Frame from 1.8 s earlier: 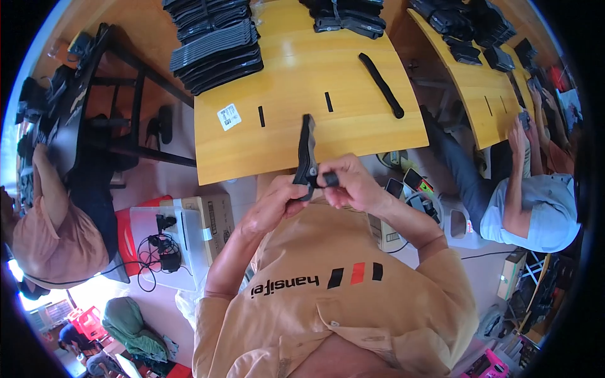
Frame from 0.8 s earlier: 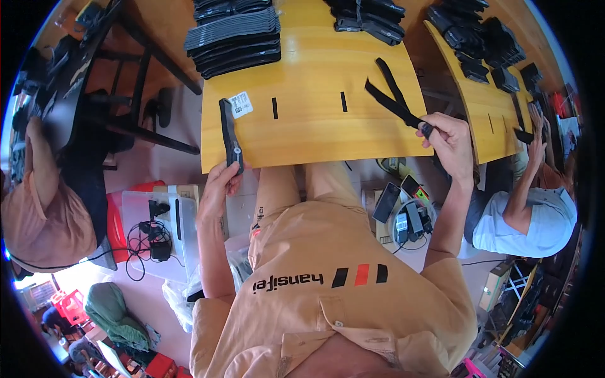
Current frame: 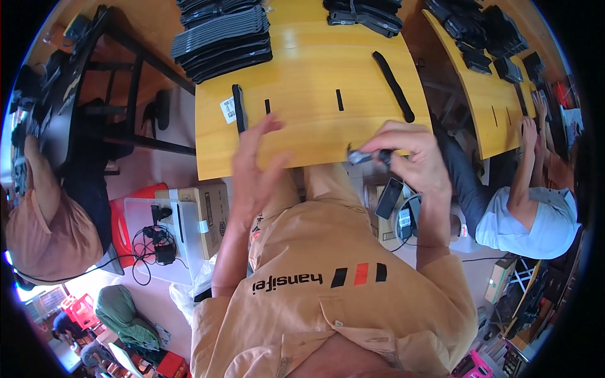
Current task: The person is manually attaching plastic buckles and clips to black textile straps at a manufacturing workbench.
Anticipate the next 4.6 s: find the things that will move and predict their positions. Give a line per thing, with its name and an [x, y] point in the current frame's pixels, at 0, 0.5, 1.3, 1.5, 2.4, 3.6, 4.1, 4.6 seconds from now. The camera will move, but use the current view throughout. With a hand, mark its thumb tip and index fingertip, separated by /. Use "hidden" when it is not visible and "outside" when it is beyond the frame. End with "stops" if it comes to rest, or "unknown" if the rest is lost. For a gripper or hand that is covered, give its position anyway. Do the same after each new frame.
black strap with white logo: [364, 156] [322, 128] [301, 98] stops
left hand: [288, 150]/[273, 123] [286, 132]/[286, 135] [262, 100]/[261, 100] [260, 101]/[259, 101] [259, 100]/[257, 96] [300, 120]/[288, 94] [296, 123]/[281, 97] [333, 216]/[329, 212]
right hand: [395, 149]/[370, 144] [371, 121]/[365, 116] [347, 96]/[342, 93] [346, 96]/[339, 93] [346, 94]/[340, 91] [324, 120]/[325, 93] [334, 114]/[340, 93] [361, 112]/[356, 99]

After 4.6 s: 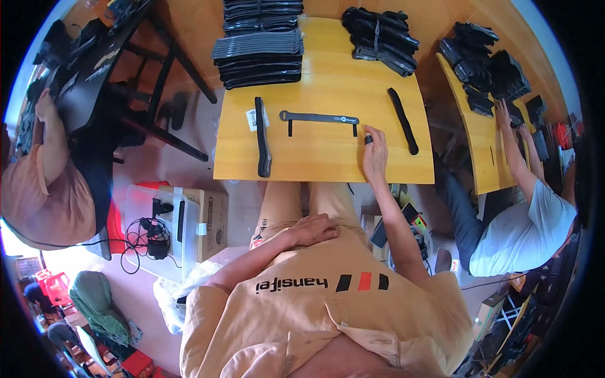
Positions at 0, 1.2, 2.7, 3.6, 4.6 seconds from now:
bundle of black straps: [262, 137] [262, 137] [273, 144] [266, 147] [279, 153]
left hand: [334, 233]/[330, 230] [350, 242]/[344, 241] [285, 163]/[294, 159] [300, 176]/[300, 170] [308, 178]/[310, 170]
right hand: [371, 140]/[368, 128] [371, 138]/[367, 131] [311, 182]/[301, 172] [315, 190]/[310, 178] [324, 188]/[320, 176]

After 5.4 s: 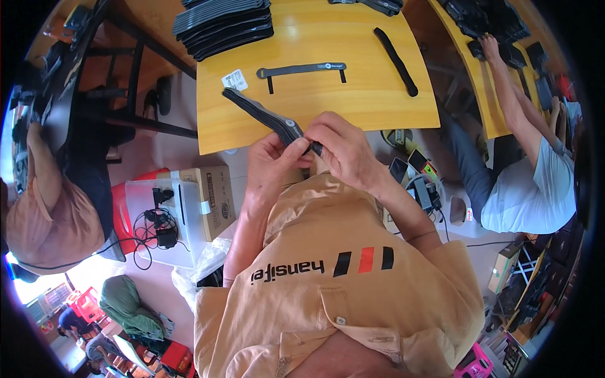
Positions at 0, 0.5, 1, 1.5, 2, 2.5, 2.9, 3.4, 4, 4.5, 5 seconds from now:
bundle of black straps: [268, 116] [281, 118] [290, 132] [321, 184] [224, 122] [234, 122] [229, 114] stops
black strap with white logo: hidden hidden hidden [422, 111] [424, 75] [406, 72] [351, 135] [311, 103] [303, 76] stops
left hand: [299, 137]/[302, 135] [302, 152]/[305, 160] [303, 168]/[305, 180] [268, 222]/[270, 231] [227, 147]/[244, 152] [237, 142]/[262, 159] [280, 123]/[276, 110] [273, 110]/[273, 113] [264, 79]/[264, 80] stops
right hand: [321, 142]/[311, 135] [316, 157]/[311, 150] [319, 175]/[318, 178] [479, 76]/[475, 79] [477, 84]/[464, 89] [452, 89]/[448, 80] [386, 132]/[369, 122] [364, 98]/[357, 91] [353, 77]/[346, 70] stops

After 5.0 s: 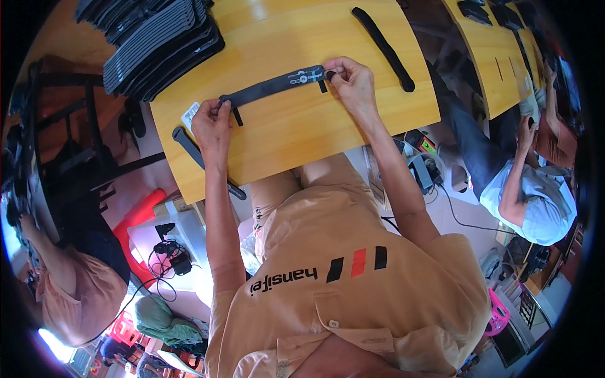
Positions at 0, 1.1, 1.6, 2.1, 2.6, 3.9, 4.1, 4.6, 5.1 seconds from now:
bundle of black straps: [198, 156] [198, 156] [198, 156] [198, 156] [198, 156] [198, 156] [210, 156] [229, 170] [205, 181]
left hand: [228, 102]/[225, 104] [227, 100]/[225, 104] [227, 101]/[225, 105] [227, 100]/[220, 105] [223, 104]/[215, 101] [190, 165]/[192, 168] [228, 175]/[240, 180] [246, 192]/[255, 185] [249, 203]/[250, 188]
right hand: [333, 75]/[326, 67] [331, 73]/[329, 66] [330, 73]/[329, 67] [328, 70]/[328, 65] [340, 72]/[335, 62] [315, 111]/[305, 89] [282, 165]/[261, 155] [274, 187]/[252, 183] [286, 205]/[265, 205]

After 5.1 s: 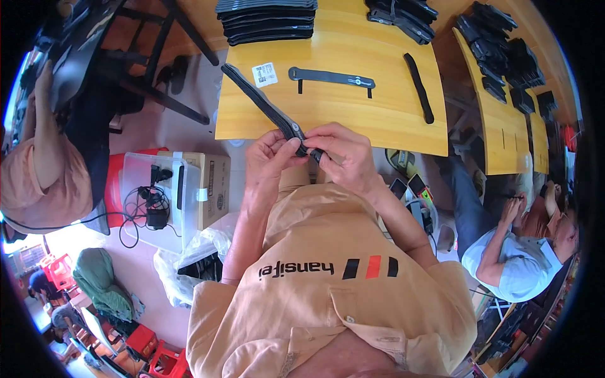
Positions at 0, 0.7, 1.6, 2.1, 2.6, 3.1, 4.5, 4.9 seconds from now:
bundle of black straps: [266, 106] [260, 103] [249, 107] [256, 105] [281, 112] [288, 109] [283, 111] [267, 116]
left hand: [294, 138]/[296, 132] [300, 135]/[297, 128] [295, 140]/[287, 129] [298, 143]/[293, 132] [308, 151]/[308, 141] [314, 154]/[314, 143] [311, 155]/[313, 152] [305, 156]/[309, 156]
right hand: [323, 154]/[310, 142] [320, 147]/[314, 137] [303, 152]/[303, 143] [318, 152]/[311, 142] [331, 157]/[327, 150] [335, 160]/[323, 158] [325, 158]/[325, 149] [320, 161]/[319, 151]

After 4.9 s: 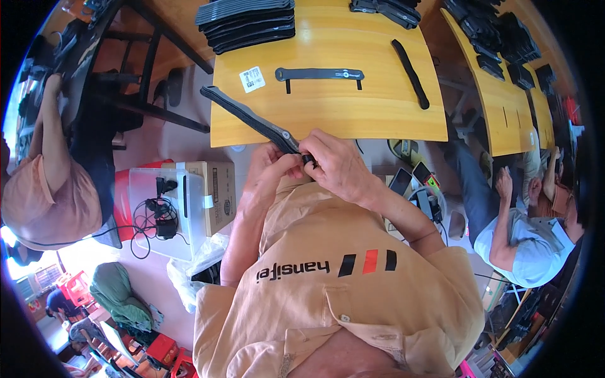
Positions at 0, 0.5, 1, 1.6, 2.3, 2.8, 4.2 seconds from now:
bundle of black straps: [254, 120] [252, 118] [251, 116] [255, 120] [256, 120] [264, 117] [280, 119]
right hand: [311, 160]/[308, 150] [311, 159]/[308, 150] [308, 160]/[306, 148] [321, 149]/[311, 139] [311, 161]/[307, 148] [310, 165]/[301, 158] [325, 167]/[318, 159]

